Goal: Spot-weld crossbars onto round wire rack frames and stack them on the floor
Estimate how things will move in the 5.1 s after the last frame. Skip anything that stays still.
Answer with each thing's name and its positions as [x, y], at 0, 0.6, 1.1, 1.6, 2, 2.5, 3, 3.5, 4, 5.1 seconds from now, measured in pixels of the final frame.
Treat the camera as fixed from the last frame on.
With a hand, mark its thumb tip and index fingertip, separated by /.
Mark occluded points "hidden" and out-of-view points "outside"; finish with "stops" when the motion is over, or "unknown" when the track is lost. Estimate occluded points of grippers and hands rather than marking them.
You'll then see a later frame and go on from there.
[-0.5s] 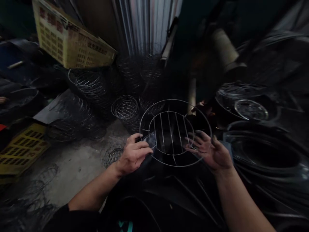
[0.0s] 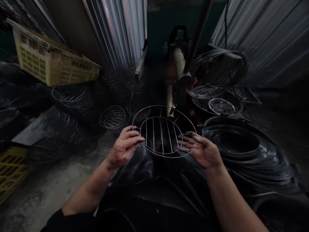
round wire rack with crossbars: [163, 133] [168, 126] [170, 122] [167, 125] [164, 123] [161, 119] [160, 117] [161, 118] [158, 117] [163, 121]
left hand: [139, 144]/[145, 140] [139, 116]/[136, 102] [148, 118]/[150, 110] [148, 118]/[151, 111] [146, 117]/[149, 109] [144, 113]/[145, 108] [144, 113]/[142, 108] [145, 114]/[142, 107] [149, 106]/[160, 106] [159, 111]/[165, 106]
right hand: [195, 138]/[190, 134] [210, 140]/[200, 134] [194, 140]/[196, 130] [200, 144]/[195, 131] [188, 114]/[191, 111] [180, 103]/[182, 102] [175, 101]/[177, 100] [174, 101]/[176, 101] [183, 117]/[186, 114] [185, 112]/[189, 112]

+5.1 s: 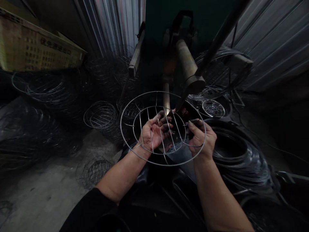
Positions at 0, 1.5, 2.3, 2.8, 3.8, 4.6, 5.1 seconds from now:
round wire rack with crossbars: [162, 129] [157, 123] [160, 126] [159, 128] [159, 128] [163, 132] [164, 133]
left hand: [158, 118]/[165, 112] [147, 111]/[159, 108] [153, 120]/[163, 111] [160, 130]/[158, 112] [161, 129]/[156, 112] [160, 141]/[158, 118] [155, 127]/[157, 118]
right hand: [188, 121]/[192, 120] [185, 130]/[188, 125] [189, 120]/[192, 120] [181, 109]/[183, 110] [190, 128]/[195, 118] [195, 123]/[198, 122] [196, 122]/[199, 120]

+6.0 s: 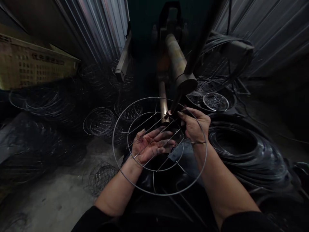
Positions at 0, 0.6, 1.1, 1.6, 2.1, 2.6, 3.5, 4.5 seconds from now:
round wire rack with crossbars: [158, 144] [157, 138] [154, 137] [153, 135] [153, 133] [155, 132] [152, 134] [152, 134]
left hand: [145, 128]/[164, 127] [145, 125]/[158, 119] [143, 130]/[148, 117] [143, 128]/[147, 116] [143, 125]/[147, 114] [144, 126]/[148, 115] [150, 136]/[155, 114] [152, 137]/[154, 114]
right hand: [178, 112]/[182, 112] [173, 106]/[177, 102] [180, 118]/[185, 115] [176, 111]/[180, 109] [174, 109]/[176, 109] [175, 113]/[179, 109] [178, 112]/[181, 110] [188, 132]/[191, 128]

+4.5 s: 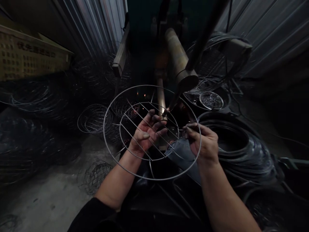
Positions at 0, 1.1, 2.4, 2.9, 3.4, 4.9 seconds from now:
round wire rack with crossbars: [151, 131] [150, 131] [153, 131] [168, 139] [166, 139] [171, 153]
left hand: [151, 134]/[154, 111] [153, 136]/[149, 112] [152, 127]/[151, 117] [149, 123]/[159, 123] [148, 123]/[171, 123] [177, 192]/[178, 187]
right hand: [188, 130]/[190, 126] [180, 115]/[184, 116] [188, 130]/[192, 122] [193, 118]/[198, 112] [201, 146]/[205, 142] [201, 159]/[206, 152]

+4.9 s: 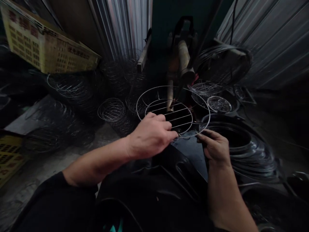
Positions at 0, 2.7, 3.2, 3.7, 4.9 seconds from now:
round wire rack with crossbars: [171, 115] [100, 162] [100, 156] stops
round wire rack with crossbars: [112, 110] [112, 110] [112, 110] [131, 109] [173, 123]
left hand: [173, 138]/[174, 139] [109, 165]/[107, 163] [112, 128]/[109, 120] [113, 114]/[115, 110] [156, 111]/[156, 99]

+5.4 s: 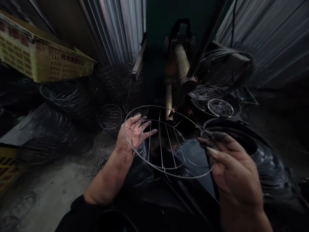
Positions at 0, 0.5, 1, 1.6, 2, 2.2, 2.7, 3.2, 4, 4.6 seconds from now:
round wire rack with crossbars: [168, 142] [172, 138] [167, 136] [159, 133] [162, 136] [162, 134] [162, 129] [166, 131] [162, 128] [162, 130]
left hand: [139, 117]/[141, 116] [148, 112]/[155, 108] [144, 110]/[153, 105] [137, 110]/[145, 104] [139, 110]/[146, 104] [138, 108]/[145, 103] [136, 107]/[141, 103] [137, 109]/[142, 104] [147, 115]/[156, 113] [162, 119]/[168, 112]
right hand: [210, 147]/[216, 133] [224, 131]/[228, 128] [197, 119]/[200, 116] [184, 112]/[187, 107] [180, 110]/[184, 107] [179, 108]/[182, 106] [176, 104]/[177, 103] [177, 105]/[178, 103] [192, 123]/[196, 119] [190, 117]/[193, 117]

